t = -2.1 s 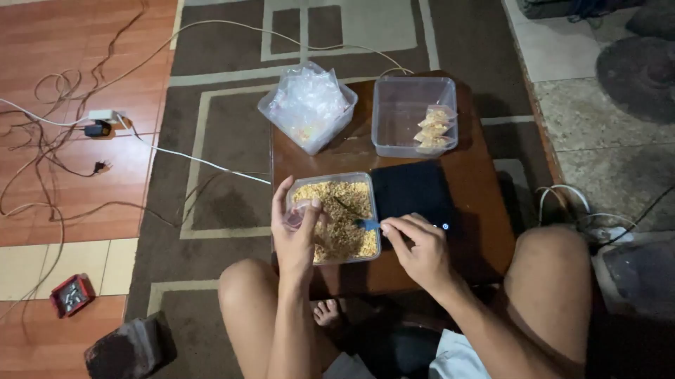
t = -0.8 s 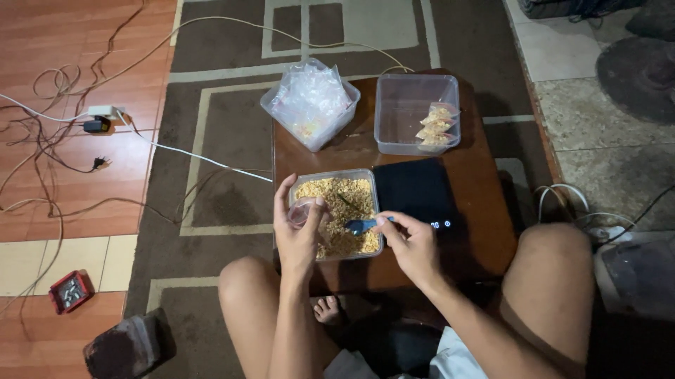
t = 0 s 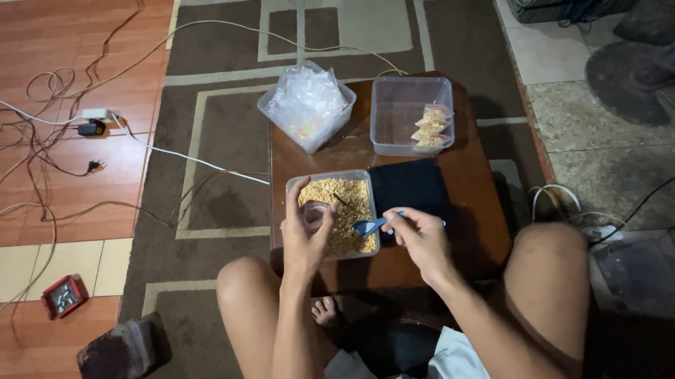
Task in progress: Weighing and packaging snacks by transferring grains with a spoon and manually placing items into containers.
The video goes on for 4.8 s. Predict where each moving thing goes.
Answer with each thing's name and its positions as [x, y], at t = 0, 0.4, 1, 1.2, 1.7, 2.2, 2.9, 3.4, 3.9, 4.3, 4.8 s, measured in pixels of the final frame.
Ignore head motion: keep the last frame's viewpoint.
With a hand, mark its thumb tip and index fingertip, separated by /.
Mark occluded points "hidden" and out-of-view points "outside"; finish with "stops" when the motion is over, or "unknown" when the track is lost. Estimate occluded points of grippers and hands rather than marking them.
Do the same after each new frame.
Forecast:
blue plastic spoon: [373, 224] [383, 210] [379, 203] [377, 204] [369, 199] [378, 199] [354, 209] [370, 213] [356, 216] [366, 217] [374, 209]
small clear plastic bag: [314, 216] [326, 220] [325, 220] [313, 217] [312, 218] [311, 218] [326, 220] [318, 232] [301, 216] [303, 215] [319, 220]
left hand: [334, 207]/[310, 179] [350, 217]/[325, 177] [348, 220]/[322, 178] [333, 212]/[305, 176] [331, 210]/[306, 180] [331, 210]/[303, 178] [344, 221]/[321, 180] [301, 206]/[294, 174] [322, 204]/[293, 177] [325, 204]/[296, 178] [347, 221]/[318, 180]
right hand: [388, 215]/[381, 218] [405, 205]/[398, 201] [393, 205]/[388, 199] [391, 206]/[385, 201] [384, 201]/[378, 198] [399, 199]/[391, 193] [376, 220]/[370, 209] [389, 213]/[382, 207] [369, 225]/[360, 217] [383, 215]/[376, 211] [399, 208]/[392, 201]

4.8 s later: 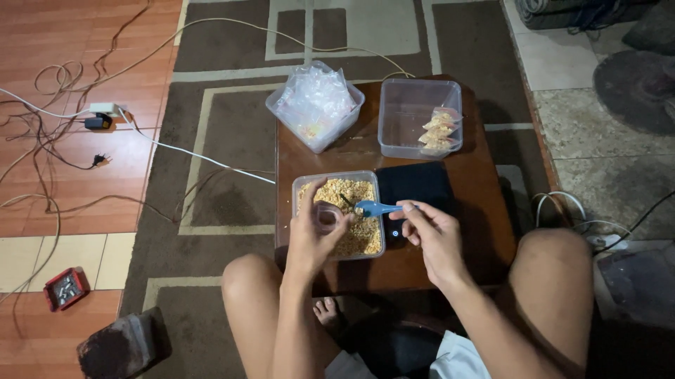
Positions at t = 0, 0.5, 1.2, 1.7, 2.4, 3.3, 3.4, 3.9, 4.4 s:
blue plastic spoon: [381, 208] [378, 204] [361, 233] [372, 228] [370, 231] [373, 219] [374, 226] [381, 220] [381, 223]
small clear plastic bag: [326, 218] [337, 220] [312, 216] stops
left hand: [354, 220]/[326, 177] [360, 226]/[333, 178] [337, 206]/[308, 176] stops
right hand: [406, 208]/[399, 202] [403, 219]/[395, 207] [367, 244]/[359, 237] [378, 220]/[376, 219] [371, 223]/[366, 226] [387, 218]/[378, 215] [382, 219]/[377, 218] [403, 208]/[395, 209] [395, 212]/[388, 220]

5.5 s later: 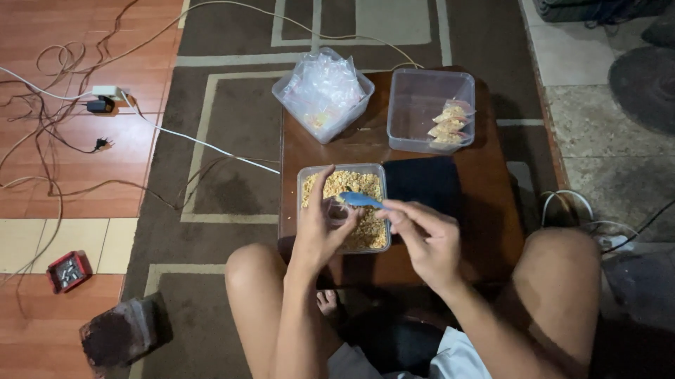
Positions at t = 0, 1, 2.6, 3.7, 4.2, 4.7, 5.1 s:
blue plastic spoon: [366, 201] [389, 214] [377, 222] stops
small clear plastic bag: [336, 213] [334, 212] [336, 212] [323, 212] [328, 216] [334, 216] [323, 220]
left hand: [364, 214]/[334, 165] [356, 209]/[328, 165] [362, 213]/[331, 166] [346, 209]/[318, 168] [350, 213]/[327, 172] [354, 217]/[332, 172] [343, 217]/[321, 177]
right hand: [387, 211]/[381, 201] [409, 204]/[400, 204] [384, 217]/[385, 209] [563, 322]/[587, 305] unknown

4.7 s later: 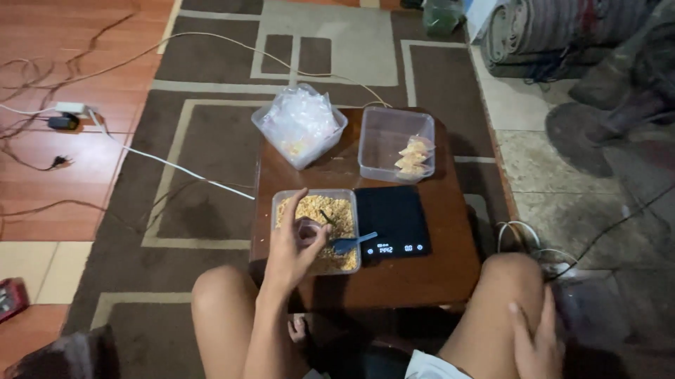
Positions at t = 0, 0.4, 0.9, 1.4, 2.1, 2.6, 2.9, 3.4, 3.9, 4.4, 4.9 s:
blue plastic spoon: [352, 242] [352, 242] [352, 242] [348, 239] [357, 222] [371, 207] [354, 242] [353, 243] [359, 238] [361, 237] [370, 217]
small clear plastic bag: [307, 232] [296, 236] [276, 239] [293, 232] [311, 237] [310, 232] [297, 242] [298, 229] [302, 230] [304, 229] [317, 237]
left hand: [326, 233]/[305, 191] [315, 233]/[295, 195] [298, 238]/[271, 199] [317, 230]/[285, 189] [333, 245]/[308, 190] [334, 237]/[305, 187] [302, 224]/[271, 182] [325, 224]/[293, 185] [328, 228]/[300, 187] [330, 229]/[302, 187] [340, 244]/[317, 191]
right hand: [509, 326]/[548, 303] [441, 363]/[462, 328] [371, 335]/[366, 321] [366, 240]/[358, 233] [389, 222]/[377, 219] [392, 224]/[384, 215] [366, 239]/[361, 238] [371, 236]/[362, 235] [379, 230]/[370, 227] [381, 229]/[372, 227] [394, 223]/[385, 217]

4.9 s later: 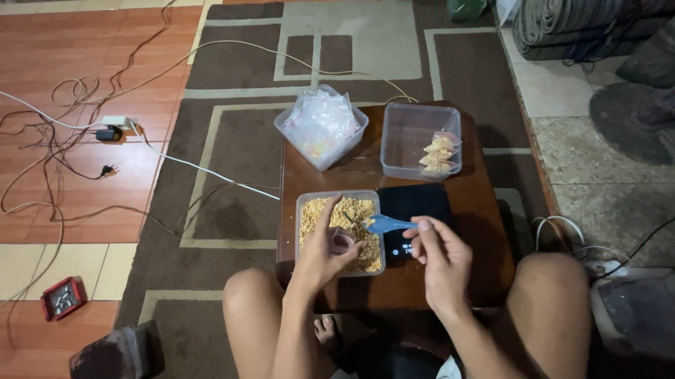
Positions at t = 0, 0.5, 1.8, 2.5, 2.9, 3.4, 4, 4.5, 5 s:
blue plastic spoon: [392, 224] [381, 242] [385, 230] [379, 237] [370, 247] [377, 243] [374, 223] [371, 243] [374, 241]
small clear plastic bag: [340, 242] [326, 236] [324, 236] [329, 236] [327, 234] [326, 234] [334, 239] [332, 237] [329, 238]
left hand: [363, 249]/[339, 194] [349, 234]/[317, 187] [351, 237]/[322, 191] [354, 238]/[326, 191] [354, 234]/[324, 190] [351, 235]/[322, 191] [354, 244]/[331, 195] stops
right hand: [420, 228]/[410, 222] [397, 239]/[391, 236] [412, 227]/[403, 222] [397, 238]/[391, 233] [383, 241]/[376, 241] [401, 236]/[393, 233] [403, 240]/[396, 225] [387, 245]/[385, 235] [394, 241]/[388, 233]

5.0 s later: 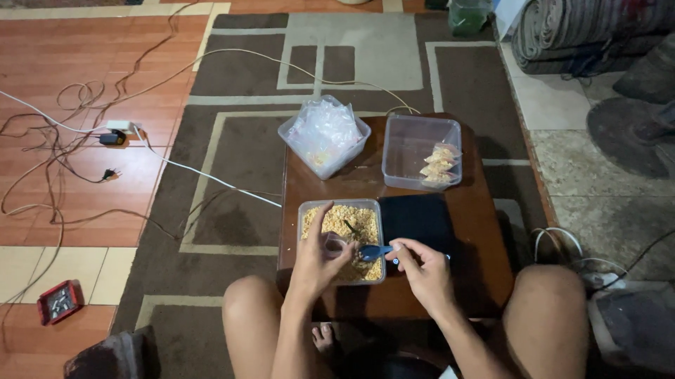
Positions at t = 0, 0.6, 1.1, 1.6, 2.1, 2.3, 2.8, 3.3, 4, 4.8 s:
blue plastic spoon: [378, 251] [388, 245] [374, 255] [381, 251] [391, 236] [369, 239] [371, 258] [379, 254] [380, 249] [386, 237]
small clear plastic bag: [333, 246] [335, 248] [332, 246] [333, 244] [340, 248] [341, 248] [335, 247] [334, 244] [315, 258] [321, 255]
left hand: [356, 249]/[333, 202] [357, 250]/[333, 202] [355, 246]/[330, 200] [358, 245]/[331, 200] [360, 253]/[338, 203] [360, 255]/[340, 204] [357, 246]/[332, 202] [355, 247]/[330, 202] [335, 251]/[304, 214] [339, 253]/[309, 218]
right hand: [398, 250]/[392, 243] [413, 243]/[403, 239] [390, 251]/[384, 248] [402, 248]/[394, 245] [416, 240]/[407, 234] [401, 256]/[395, 241] [390, 255]/[384, 253] [396, 252]/[389, 249] [399, 243]/[390, 240] [411, 237]/[401, 233]

